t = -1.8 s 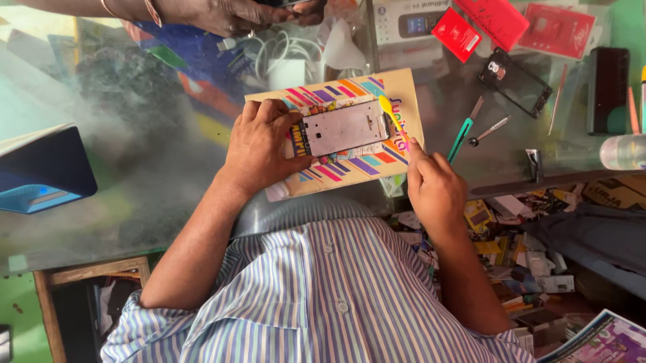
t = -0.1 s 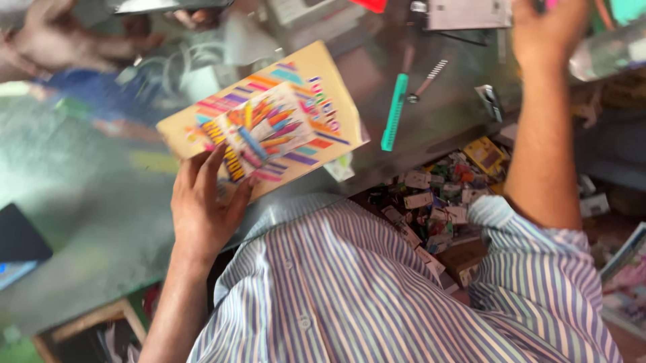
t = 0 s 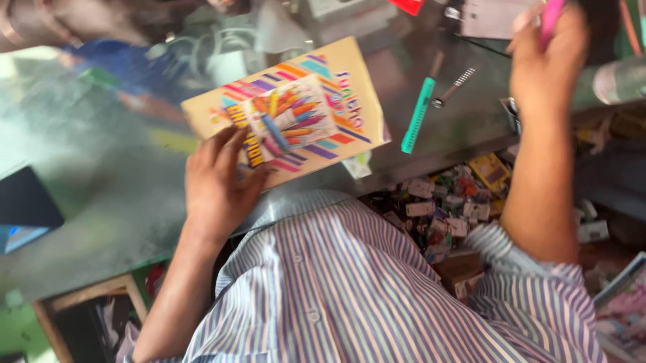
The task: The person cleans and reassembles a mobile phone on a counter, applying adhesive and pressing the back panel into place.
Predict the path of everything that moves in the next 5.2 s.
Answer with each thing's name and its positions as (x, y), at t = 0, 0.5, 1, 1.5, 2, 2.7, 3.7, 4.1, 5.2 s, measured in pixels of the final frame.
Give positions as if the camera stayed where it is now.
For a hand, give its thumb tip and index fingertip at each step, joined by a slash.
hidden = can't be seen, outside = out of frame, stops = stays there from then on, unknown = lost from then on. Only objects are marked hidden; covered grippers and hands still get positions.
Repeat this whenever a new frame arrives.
pink and yellow toothbrush: (551, 20) (385, 73) hidden hidden hidden (364, 150) stops
colourful Champion notebook: (288, 118) (254, 145) (268, 178) stops
dark blue smartphone: outside outside outside outside (227, 107) (221, 109) (238, 105) (223, 94) (235, 134)
black phone case: outside outside outside outside (221, 111) (209, 117) (219, 118) (201, 109) (196, 167)
left hand: (271, 171)/(247, 130) (241, 194)/(224, 165) (224, 219)/(212, 243) (204, 201)/(192, 204) (221, 151)/(174, 70) (124, 123)/(198, 76) (179, 133)/(167, 105) (162, 119)/(159, 85) (163, 138)/(227, 118)
right hand: (522, 32)/(527, 29) (379, 101)/(381, 71) (323, 8)/(329, 4) outside (260, 109)/(247, 69) (232, 208)/(214, 184) (286, 154)/(264, 133) (274, 157)/(257, 135) (276, 175)/(248, 166)

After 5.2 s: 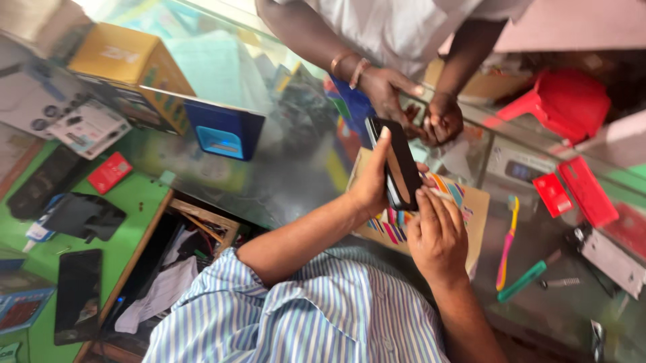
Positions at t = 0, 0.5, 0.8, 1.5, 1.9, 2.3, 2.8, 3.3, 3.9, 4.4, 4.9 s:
dark blue smartphone: (394, 164) (401, 170) (396, 169) (404, 189) (400, 183) (402, 171) (389, 162) (390, 148) (430, 185) (428, 211) (422, 195)
black phone case: (396, 164) (403, 170) (400, 169) (410, 188) (421, 177) (457, 170) (360, 154) (335, 135) stops
left hand: (381, 133)/(415, 154) (400, 137)/(420, 157) (395, 134)/(430, 164) (426, 191)/(427, 191) (427, 210)/(428, 178) (394, 148)/(428, 168) (355, 134)/(407, 136) (362, 121)/(416, 139) (405, 154)/(454, 174) (405, 183)/(438, 191) (396, 166)/(442, 180)
right hand: (422, 211)/(422, 191) (427, 215)/(423, 193) (405, 244)/(429, 222) (407, 246)/(414, 205) (439, 217)/(442, 192) (474, 204)/(478, 190) (399, 194)/(406, 175) (434, 222)/(443, 199) (420, 258)/(451, 229) (431, 195)/(464, 163) (435, 244)/(471, 217)

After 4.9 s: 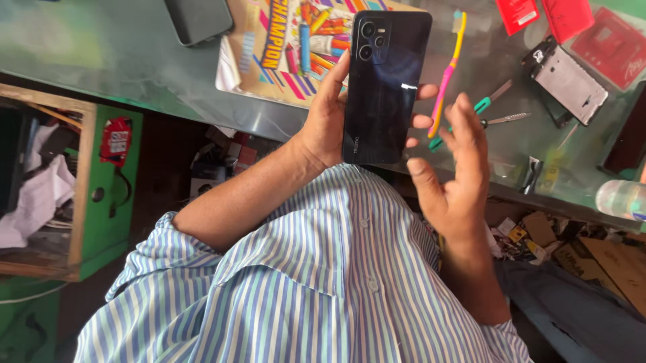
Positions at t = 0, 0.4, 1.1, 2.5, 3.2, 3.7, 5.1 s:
dark blue smartphone: (386, 88) (385, 78) (399, 66) (410, 71) (372, 59) (366, 62) (366, 64)
left hand: (341, 48)/(413, 57) (358, 34)/(415, 57) (372, 74)/(371, 65) (381, 109)/(388, 55) (329, 86)/(351, 10) (295, 117)/(292, 72) (338, 71)/(322, 27)
right hand: (409, 157)/(456, 110) (350, 159)/(386, 115) (406, 117)/(444, 73) (487, 243)/(513, 194) (476, 167)/(486, 151) (364, 99)/(403, 48) (372, 112)/(413, 45)

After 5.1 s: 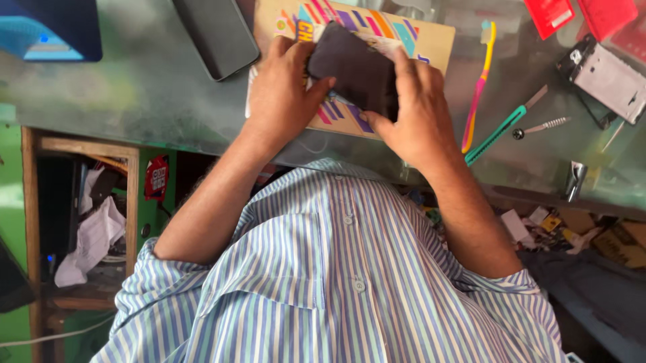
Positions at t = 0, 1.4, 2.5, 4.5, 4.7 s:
dark blue smartphone: (358, 71) (384, 55) (429, 96) (391, 77) (410, 76)
left hand: (332, 81)/(313, 42) (359, 44)/(374, 2) (423, 60)/(421, 49) unknown
right hand: (369, 116)/(400, 48) (364, 85)/(371, 72) (381, 120)/(397, 102) (375, 93)/(393, 67) (376, 99)/(393, 77)

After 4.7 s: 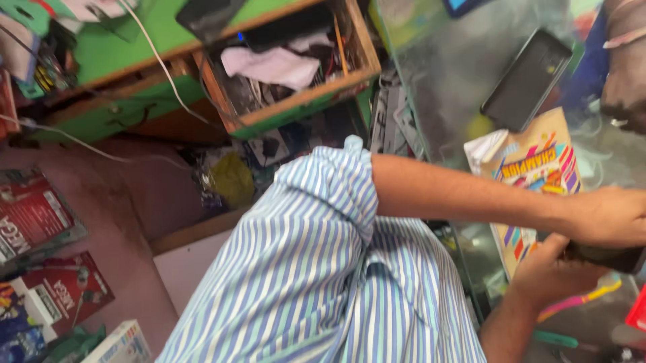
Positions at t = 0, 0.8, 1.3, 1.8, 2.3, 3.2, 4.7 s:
dark blue smartphone: (606, 252) (606, 277) (620, 270) outside (624, 222) outside outside
thin black flexible sheet: hidden outside outside hidden hidden outside (639, 269)
right hand: (564, 234)/(597, 239) (580, 262)/(603, 258) (590, 260)/(614, 259) (636, 235)/outside (607, 228)/(617, 232) outside (644, 261)/outside

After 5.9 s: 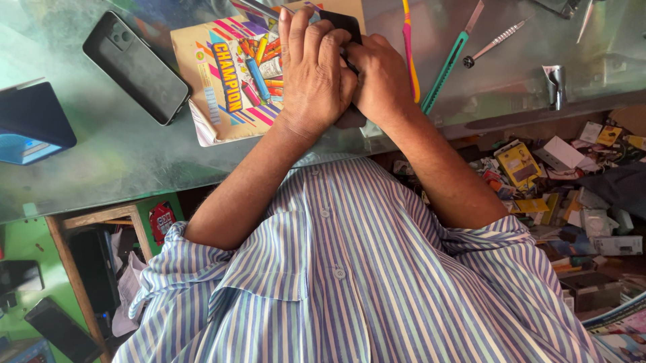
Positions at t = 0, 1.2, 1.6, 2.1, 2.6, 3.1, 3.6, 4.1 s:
dark blue smartphone: (288, 27) (288, 27) (289, 27) (292, 25) (294, 25) (292, 23) (291, 27) (301, 34)
thin black flexible sheet: (345, 69) (348, 69) (349, 71) (362, 68) (392, 89) (388, 89) (395, 102) (390, 100)
left hand: (345, 62)/(344, 30) (344, 62)/(342, 23) (349, 60)/(346, 28) (349, 64)/(351, 22) (343, 65)/(351, 12) stops
right hand: (339, 67)/(344, 56) (347, 67)/(348, 53) (345, 64)/(350, 56) (361, 59)/(357, 34) (386, 91)/(400, 24) (384, 90)/(388, 31) (375, 72)/(389, 40) (365, 62)/(368, 55)

